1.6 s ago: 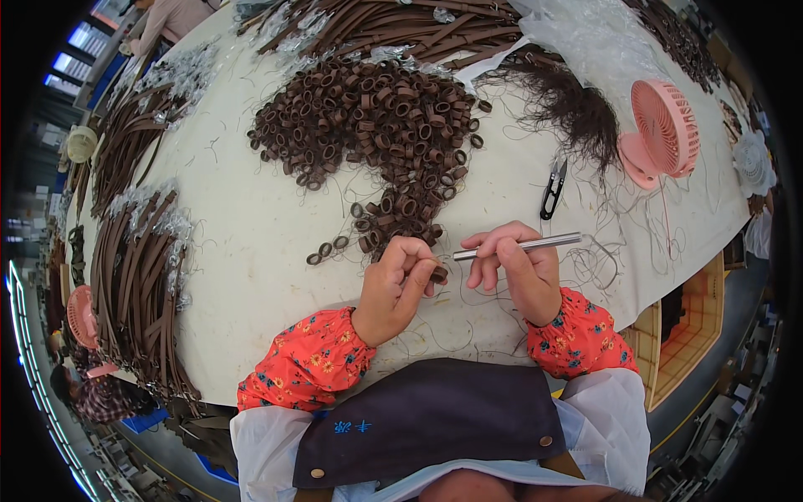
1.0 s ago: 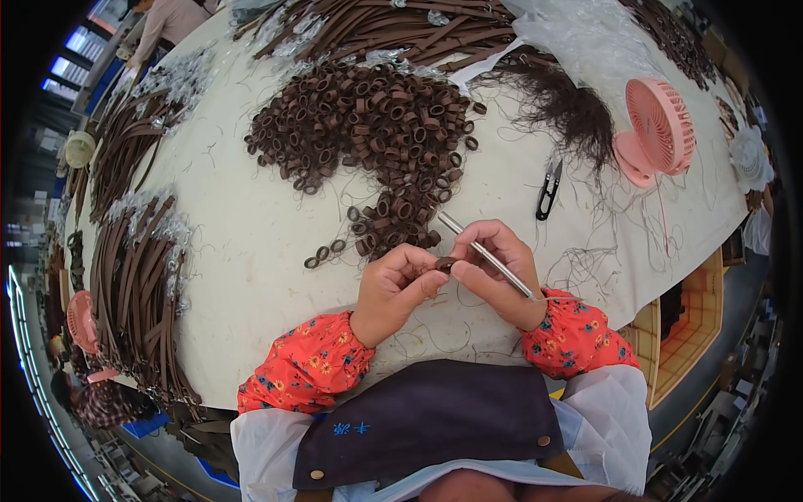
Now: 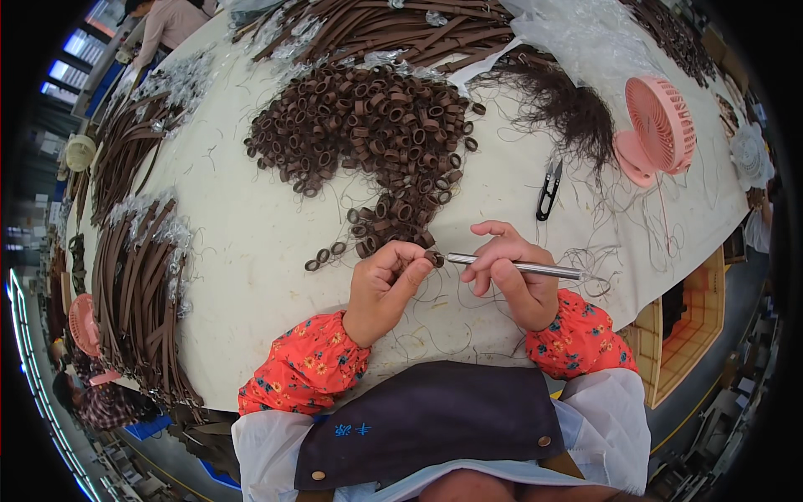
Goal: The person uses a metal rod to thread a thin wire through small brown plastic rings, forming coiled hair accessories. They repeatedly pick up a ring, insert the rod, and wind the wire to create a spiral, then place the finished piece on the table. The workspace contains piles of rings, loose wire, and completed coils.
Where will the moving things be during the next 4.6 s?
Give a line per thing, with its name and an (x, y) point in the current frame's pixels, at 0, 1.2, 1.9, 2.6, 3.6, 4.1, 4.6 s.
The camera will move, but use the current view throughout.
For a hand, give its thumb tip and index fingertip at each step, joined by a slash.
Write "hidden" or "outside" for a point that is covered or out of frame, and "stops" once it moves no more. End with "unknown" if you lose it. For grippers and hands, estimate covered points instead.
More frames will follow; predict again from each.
silver metal rod tool: (514, 266) (529, 236) (490, 300) (494, 267) (527, 249) (519, 251) (480, 264)
small brown ring: hidden hidden (448, 310) (454, 265) (443, 267) (443, 269) (450, 267)
left hand: (423, 262)/(426, 262) (425, 247)/(428, 237) (448, 301)/(450, 303) (453, 273)/(457, 242) (428, 256)/(431, 253) stops
right hand: (497, 266)/(482, 271) (515, 231)/(494, 228) (461, 307)/(462, 299) (471, 267)/(471, 258) (518, 247)/(492, 252) (508, 251)/(484, 256) (455, 278)/(459, 251)

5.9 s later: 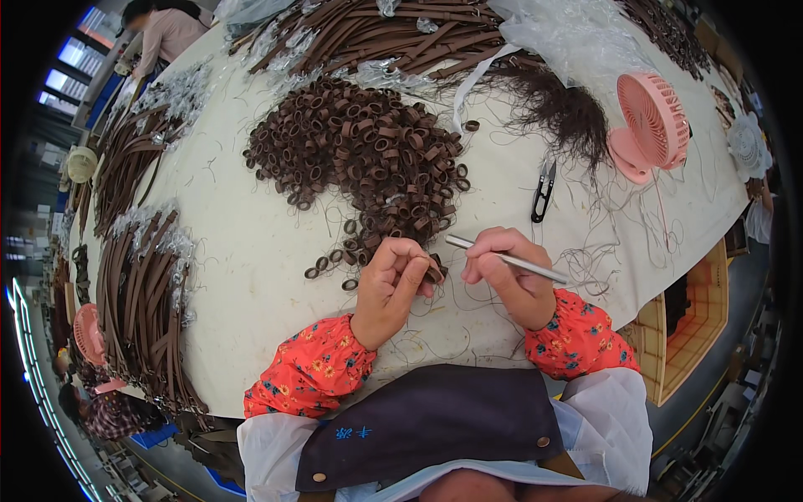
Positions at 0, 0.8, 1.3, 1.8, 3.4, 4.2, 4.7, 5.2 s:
silver metal rod tool: (507, 259) (491, 252) (501, 242) (487, 256) (537, 247) (529, 246) (476, 270) (485, 262)
small brown ring: (435, 274) (450, 259) (461, 247) (446, 258) (429, 258) hidden hidden hidden
left hand: (420, 260)/(421, 256) (437, 268)/(443, 250) (438, 269)/(433, 239) (437, 264)/(439, 258) (423, 266)/(419, 259) (409, 301)/(422, 290) (435, 272)/(446, 272) (435, 277)/(439, 262)
right hand: (477, 271)/(470, 254) (459, 269)/(467, 236) (469, 260)/(477, 222) (457, 275)/(462, 238) (525, 242)/(504, 242) (516, 240)/(496, 239) (454, 285)/(447, 272) (457, 275)/(460, 260)

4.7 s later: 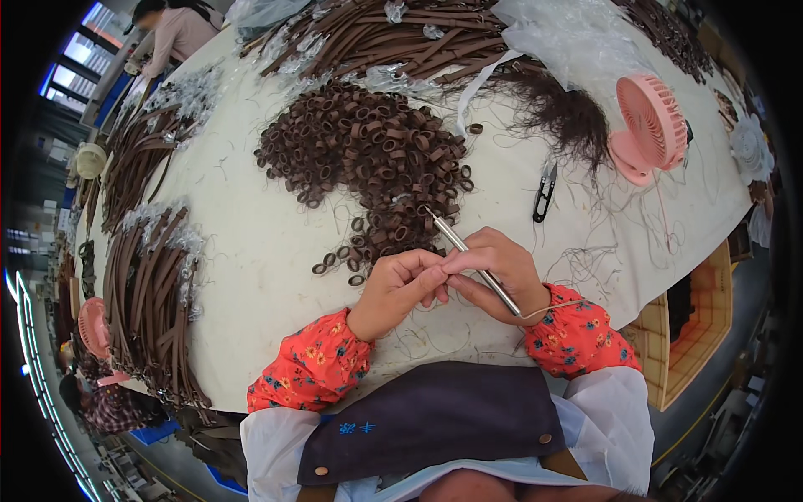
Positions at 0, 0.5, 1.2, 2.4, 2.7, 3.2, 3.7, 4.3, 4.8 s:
silver metal rod tool: (478, 266) (486, 258) (488, 257) (507, 254) (507, 254) (481, 267) (482, 270) (521, 249) (510, 254)
small brown ring: hidden (452, 266) (453, 265) (436, 272) (435, 272) (448, 267) (453, 270) (436, 275) (436, 274)
left hand: (439, 268)/(450, 269) (439, 273)/(443, 258) (438, 272)/(441, 257) (421, 260)/(425, 256) (421, 260)/(426, 257) (427, 264)/(434, 249) (436, 271)/(440, 262) (424, 260)/(428, 259) unknown
right hand: (457, 280)/(450, 266) (460, 271)/(462, 256) (458, 273)/(466, 257) (497, 258)/(472, 259) (498, 257)/(473, 258) (461, 273)/(462, 253) (463, 276)/(464, 261) (505, 250)/(486, 255) (494, 257)/(479, 264)

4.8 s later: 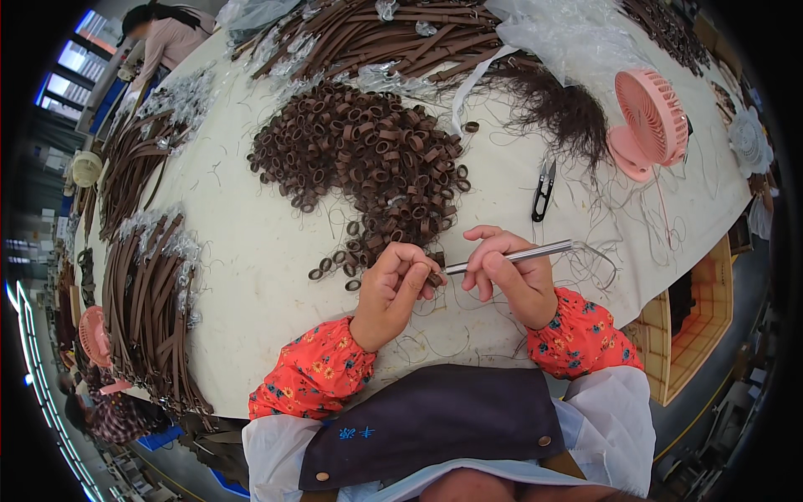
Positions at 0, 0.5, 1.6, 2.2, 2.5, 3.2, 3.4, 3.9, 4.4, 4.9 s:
silver metal rod tool: (508, 257) (508, 259) (484, 255) (518, 251) (504, 264) (498, 276) (500, 274) (516, 254) (518, 251) (518, 247)
small brown ring: (433, 277) (433, 276) (441, 267) (421, 254) (423, 255) (424, 255) (422, 254) (420, 252) hidden hidden
right hand: (492, 260)/(477, 268) (479, 271)/(473, 263) (458, 270)/(456, 238) (503, 253)/(481, 249) (486, 266)/(467, 262) (470, 279)/(462, 271) (478, 275)/(466, 270) (498, 253)/(480, 248) (500, 250)/(481, 245) (500, 247)/(482, 241)

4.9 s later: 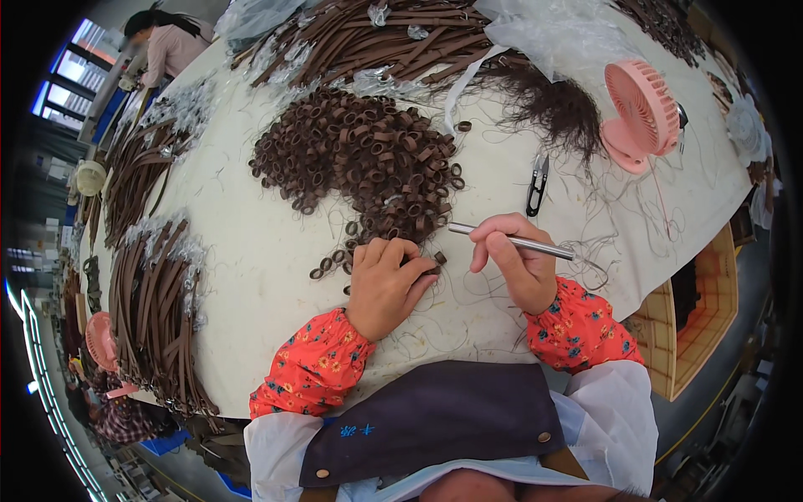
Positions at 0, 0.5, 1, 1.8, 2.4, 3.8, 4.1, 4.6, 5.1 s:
silver metal rod tool: (511, 240) (470, 261) (472, 271) (508, 235) (498, 241) (496, 246) (471, 263) (483, 245) (474, 253)
small brown ring: hidden (440, 269) (442, 268) (433, 274) (433, 275) (430, 276) (430, 274) (446, 253) (438, 264)
left hand: (426, 278)/(431, 267) (432, 277)/(431, 264) (430, 275)/(432, 265) (418, 266)/(423, 261) (418, 266)/(422, 260) (415, 265)/(420, 259) (416, 265)/(417, 258) (428, 269)/(421, 243) (431, 273)/(430, 265)
right hand: (493, 241)/(476, 236) (449, 275)/(446, 254) (458, 270)/(451, 255) (500, 232)/(475, 240) (488, 237)/(471, 253) (486, 247)/(463, 253) (446, 279)/(448, 254) (458, 263)/(461, 228) (451, 274)/(450, 239)

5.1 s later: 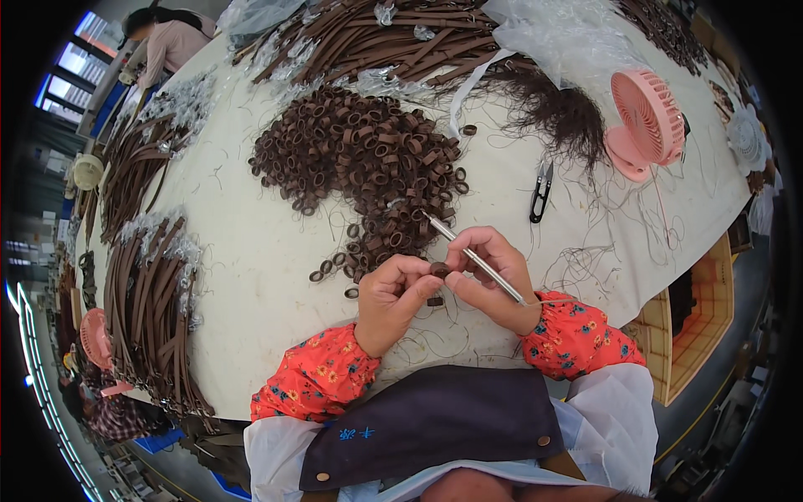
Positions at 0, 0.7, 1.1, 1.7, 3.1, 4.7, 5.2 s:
silver metal rod tool: (477, 260) (508, 249) (498, 243) (478, 262) (504, 268) (469, 266) (473, 269)
small brown ring: (440, 270) (428, 261) (431, 263) (445, 263) (428, 258) hidden hidden
left hand: (433, 278)/(432, 270) (421, 265)/(423, 264) (422, 267)/(425, 265) (432, 279)/(428, 243) (417, 260)/(421, 256) (440, 294)/(437, 284) (432, 281)/(439, 277)
right hand: (454, 280)/(453, 245) (499, 246)/(476, 251) (481, 252)/(470, 241) (456, 272)/(459, 249) (490, 269)/(477, 272) (454, 284)/(451, 266) (457, 285)/(455, 270)

